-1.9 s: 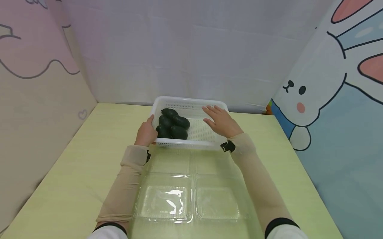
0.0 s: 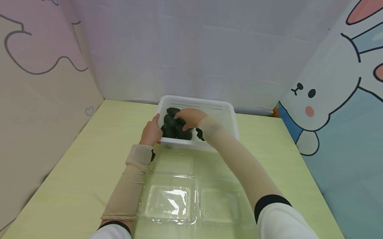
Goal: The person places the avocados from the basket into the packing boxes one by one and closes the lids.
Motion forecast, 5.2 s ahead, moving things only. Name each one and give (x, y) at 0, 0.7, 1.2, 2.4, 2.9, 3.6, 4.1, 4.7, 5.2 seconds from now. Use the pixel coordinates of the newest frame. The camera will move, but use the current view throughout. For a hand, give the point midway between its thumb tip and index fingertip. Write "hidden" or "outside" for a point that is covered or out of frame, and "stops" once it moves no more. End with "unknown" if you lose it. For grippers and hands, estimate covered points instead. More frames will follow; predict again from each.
dark green avocado: (184, 133) (183, 134) (181, 133) (185, 133) (188, 131) (190, 126) (191, 120) (189, 121) (195, 131)
right hand: (177, 125) (175, 132) (177, 133) (183, 134) (184, 132) (186, 126) (188, 122) (185, 123) (191, 132)

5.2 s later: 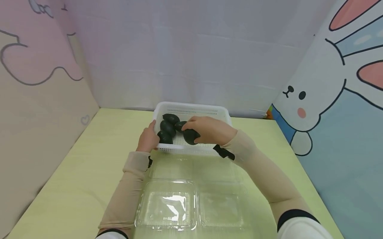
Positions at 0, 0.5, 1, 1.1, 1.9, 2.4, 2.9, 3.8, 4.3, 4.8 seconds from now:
dark green avocado: (191, 136) (198, 140) (203, 143) (204, 144) (209, 153) (211, 160) (212, 168) (214, 178) (214, 187) (211, 197)
right hand: (188, 137) (194, 141) (201, 144) (201, 146) (206, 155) (208, 162) (209, 168) (211, 178) (212, 188) (208, 198)

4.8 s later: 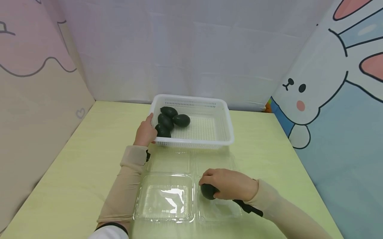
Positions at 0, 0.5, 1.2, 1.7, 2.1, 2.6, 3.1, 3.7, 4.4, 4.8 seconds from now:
right hand: (206, 191) (207, 193) (204, 190) (202, 189) (204, 183) (203, 150) (195, 137) (195, 131) (193, 125) (193, 124)

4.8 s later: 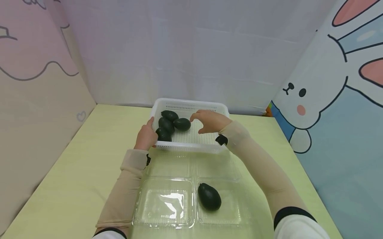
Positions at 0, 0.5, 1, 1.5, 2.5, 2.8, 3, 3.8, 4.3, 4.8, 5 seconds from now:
right hand: (193, 128) (193, 127) (192, 124) (190, 122) (187, 120) (184, 119) (184, 116) (179, 116) (178, 117) stops

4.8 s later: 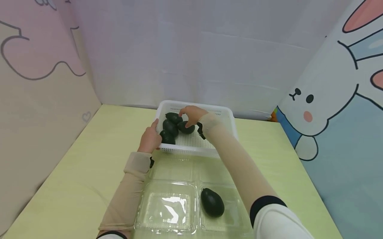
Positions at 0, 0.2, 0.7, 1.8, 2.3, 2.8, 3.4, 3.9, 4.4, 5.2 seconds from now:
dark green avocado: (186, 127) (186, 127) (186, 127) (185, 126) (185, 127) (185, 126) (189, 126) (190, 126) (193, 128) (197, 125)
right hand: (181, 122) (181, 122) (180, 123) (181, 127) (180, 129) (181, 130) (184, 125) (186, 125) (188, 126) (192, 124)

